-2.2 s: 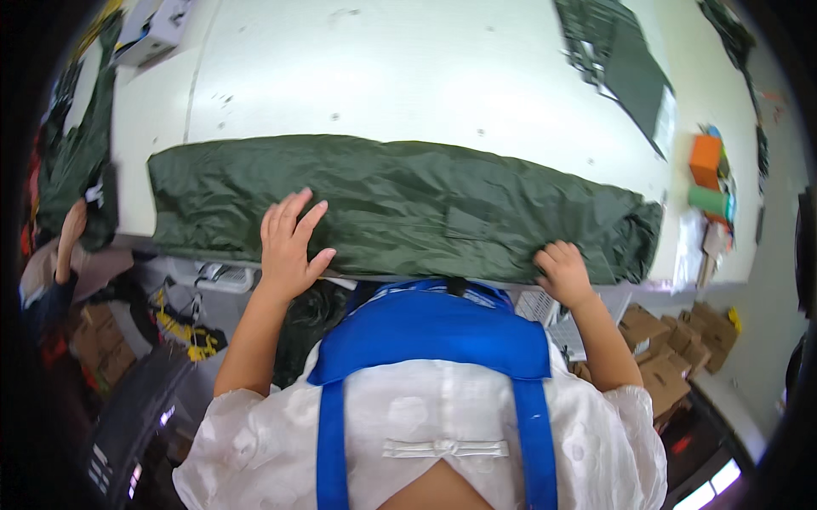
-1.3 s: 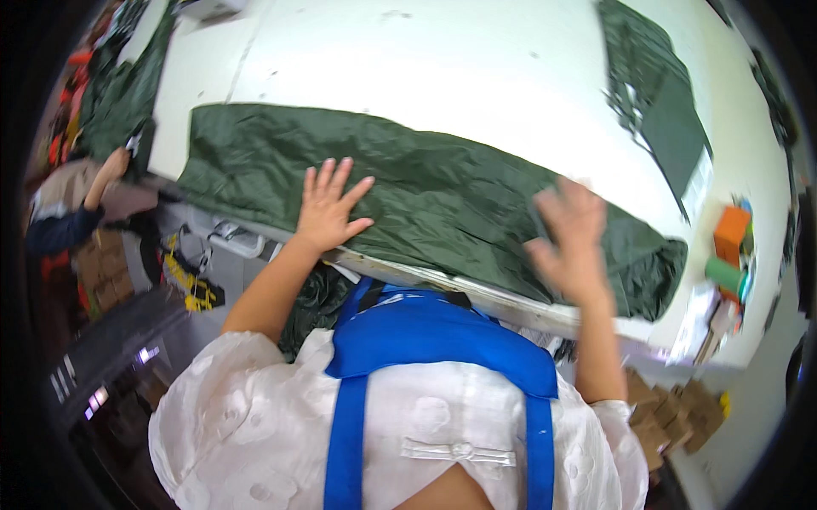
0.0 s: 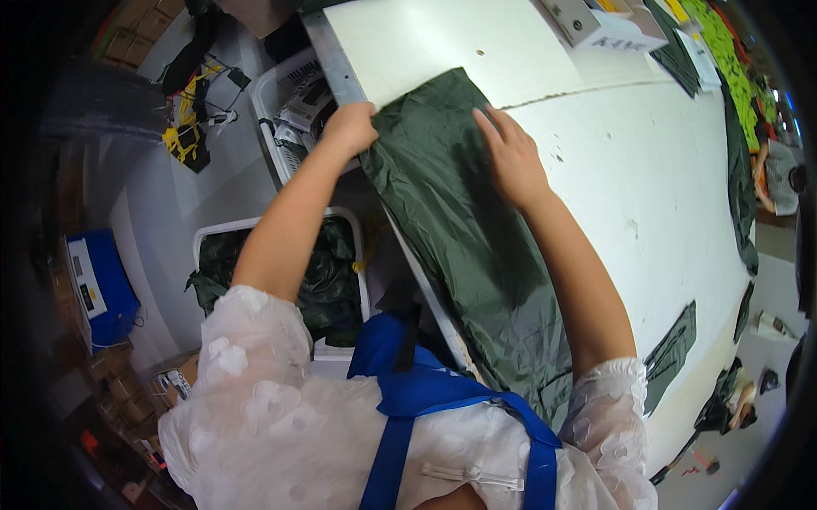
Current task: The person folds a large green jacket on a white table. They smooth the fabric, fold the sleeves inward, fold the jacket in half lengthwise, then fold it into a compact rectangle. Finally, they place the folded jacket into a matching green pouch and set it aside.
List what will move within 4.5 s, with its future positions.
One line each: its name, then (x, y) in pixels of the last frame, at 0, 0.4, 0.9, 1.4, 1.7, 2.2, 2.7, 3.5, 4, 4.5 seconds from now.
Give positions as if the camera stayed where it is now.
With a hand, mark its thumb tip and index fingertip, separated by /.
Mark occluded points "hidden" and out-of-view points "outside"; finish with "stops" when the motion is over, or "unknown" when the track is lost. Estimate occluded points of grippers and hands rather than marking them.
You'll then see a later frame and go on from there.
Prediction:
large green jacket: (485, 249) (478, 242) (489, 279) (498, 296) (515, 346) (488, 332) (498, 324) (518, 272) stops
small red thread snips: (580, 458) (580, 458) (580, 458) (580, 458) (580, 458) (580, 458) (591, 444) (461, 224) (455, 219) (454, 225)
left hand: (372, 135)/(369, 116) (378, 147)/(384, 138) (407, 218)/(413, 213) (445, 235)/(448, 208) (422, 210)/(437, 176) (382, 155)/(406, 126) (426, 193)/(418, 158) (435, 221)/(434, 214) stops
right hand: (496, 148)/(481, 113) (449, 96)/(438, 96) (503, 174)/(488, 159) (528, 260)/(530, 226) (613, 412)/(626, 411) (569, 461)/(570, 463) (598, 449)/(599, 447) (466, 238)/(474, 229) (458, 232)/(467, 218) (457, 234)/(461, 225)

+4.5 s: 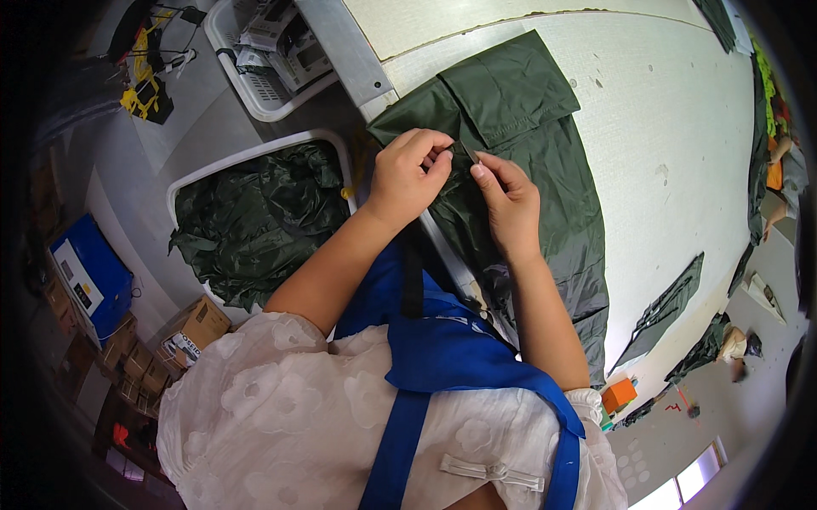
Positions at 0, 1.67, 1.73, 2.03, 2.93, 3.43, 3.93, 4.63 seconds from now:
large green jacket: (555, 217) (517, 203) (518, 204) (518, 206) (561, 293) (597, 390) (569, 358) (570, 357)
small red thread snips: (472, 157) (619, 141) (622, 145) (594, 128) (602, 156) (606, 171) stops
left hand: (446, 153)/(447, 143) (472, 96)/(470, 82) (481, 109)/(478, 89) (483, 187)/(502, 139) (549, 353)/(580, 332) (582, 347)/(601, 323) (529, 326)/(552, 314) (525, 326)/(545, 306)
right hand: (477, 169)/(480, 157) (602, 148)/(604, 134) (604, 150)/(609, 138) (572, 129)/(597, 104) (561, 199)/(552, 193) (592, 441)/(595, 442) (558, 402)/(566, 396) (565, 404)/(572, 401)

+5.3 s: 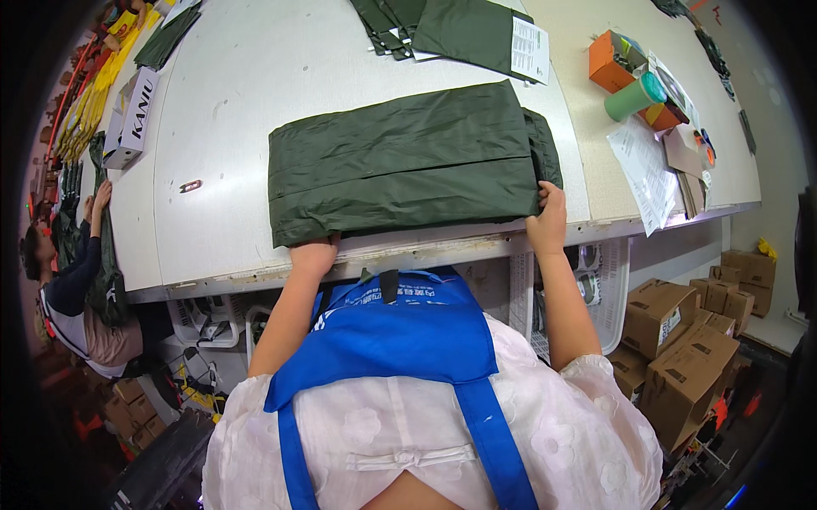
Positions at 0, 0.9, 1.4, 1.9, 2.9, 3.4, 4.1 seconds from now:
large green jacket: (411, 163) (402, 169) (405, 166) (412, 164) (426, 163) (425, 165) (435, 172)
left hand: (338, 231)/(319, 205) (339, 234)/(324, 208) (337, 233)/(324, 209) (334, 231)/(320, 207) (313, 223)/(311, 203) (327, 239)/(321, 221) (329, 243)/(325, 221)
right hand: (538, 209)/(537, 187) (498, 72)/(488, 79) (527, 98)/(543, 95) (547, 140)/(537, 152) (574, 150)/(566, 150) (556, 183)/(550, 181) (578, 102)/(570, 95)

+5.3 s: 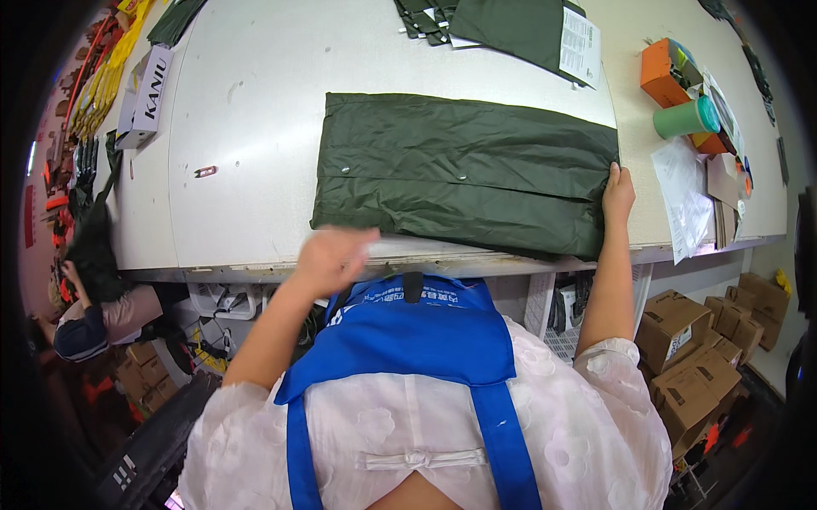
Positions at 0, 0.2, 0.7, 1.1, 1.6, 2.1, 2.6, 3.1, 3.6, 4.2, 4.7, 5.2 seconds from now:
large green jacket: (470, 172) (471, 172) (472, 175) (477, 169) (579, 180) (568, 183) (531, 161) (481, 170) (460, 178) (450, 184) (447, 194) (424, 177)
left hand: (361, 247)/(371, 226) (399, 190)/(399, 150) (381, 173)/(379, 140) (345, 164)/(337, 148) (549, 231)/(573, 156) (497, 241)/(513, 186) (457, 181)/(467, 181) (429, 196)/(448, 191) (420, 212)/(411, 193) (413, 218)/(417, 207) (426, 229)/(429, 221) (450, 202)/(464, 208)
right hand: (614, 163)/(615, 174) (613, 163)/(622, 163) (579, 172)/(596, 152) (505, 161)/(521, 136) (541, 167)/(519, 143) (639, 258)/(623, 246) (578, 219)/(562, 207) (482, 235)/(469, 225) (549, 185)/(535, 187) (511, 203)/(506, 193) (504, 203)/(503, 184) (451, 253)/(468, 175)

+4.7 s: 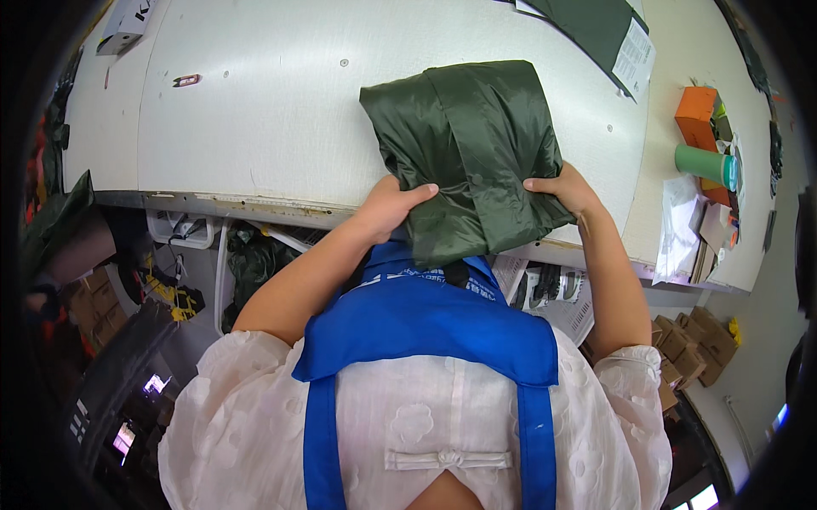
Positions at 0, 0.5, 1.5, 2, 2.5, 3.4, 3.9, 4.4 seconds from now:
large green jacket: (466, 156) (450, 132) (553, 192) (626, 188) (583, 187) (556, 134) (565, 138) (559, 125)
green pouch with white label: (597, 32) (597, 32) (597, 32) (597, 32) (597, 2) (434, 79) (387, 91) (376, 107)
left hand: (436, 189)/(437, 179) (471, 167)/(481, 175) (559, 74)/(566, 62) (536, 61)/(548, 53) (579, 48)/(582, 42) (431, 161)/(403, 119) (360, 154)/(345, 143) (408, 210)/(419, 176)
right hand: (526, 183)/(524, 161) (460, 221)/(506, 145) (567, 259)/(583, 235) (624, 237)/(629, 219) (586, 240)/(594, 220) (558, 176)/(554, 157) (567, 179)/(563, 161) (557, 166)/(544, 150)

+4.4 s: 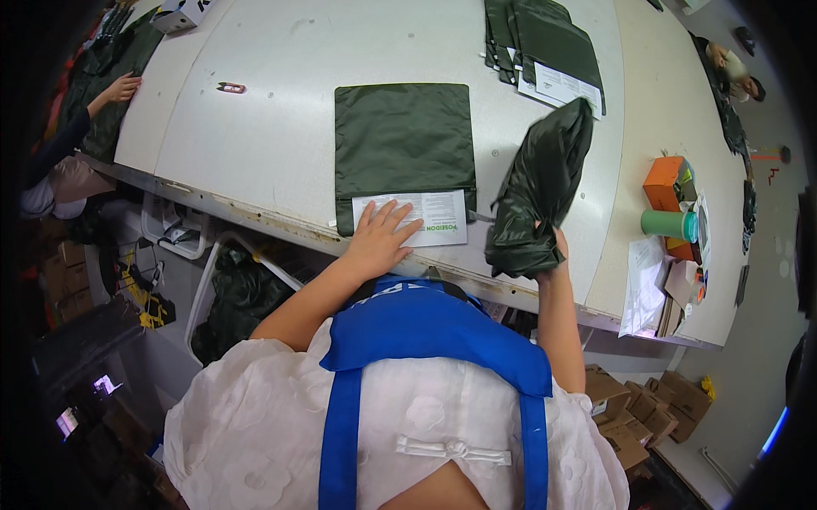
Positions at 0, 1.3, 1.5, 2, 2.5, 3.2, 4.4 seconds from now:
large green jacket: (541, 191) (478, 210) (483, 221) (468, 242) (454, 277) (516, 209) (470, 266)
green pouch with white label: (403, 156) (429, 105) (431, 113) (412, 134) (412, 134) (419, 129) (469, 143)
left hand: (407, 251)/(421, 222) (399, 183)/(425, 169) (417, 201)/(440, 184) (416, 198)/(434, 173) (410, 252)/(414, 256) (412, 180)/(431, 166) (511, 211)/(514, 209)
right hand: (536, 224)/(527, 212) (503, 247)/(513, 231) (501, 249)/(514, 237) (517, 285)/(525, 261) (490, 324)/(485, 257) (538, 248)/(542, 213) (486, 224)/(496, 208)

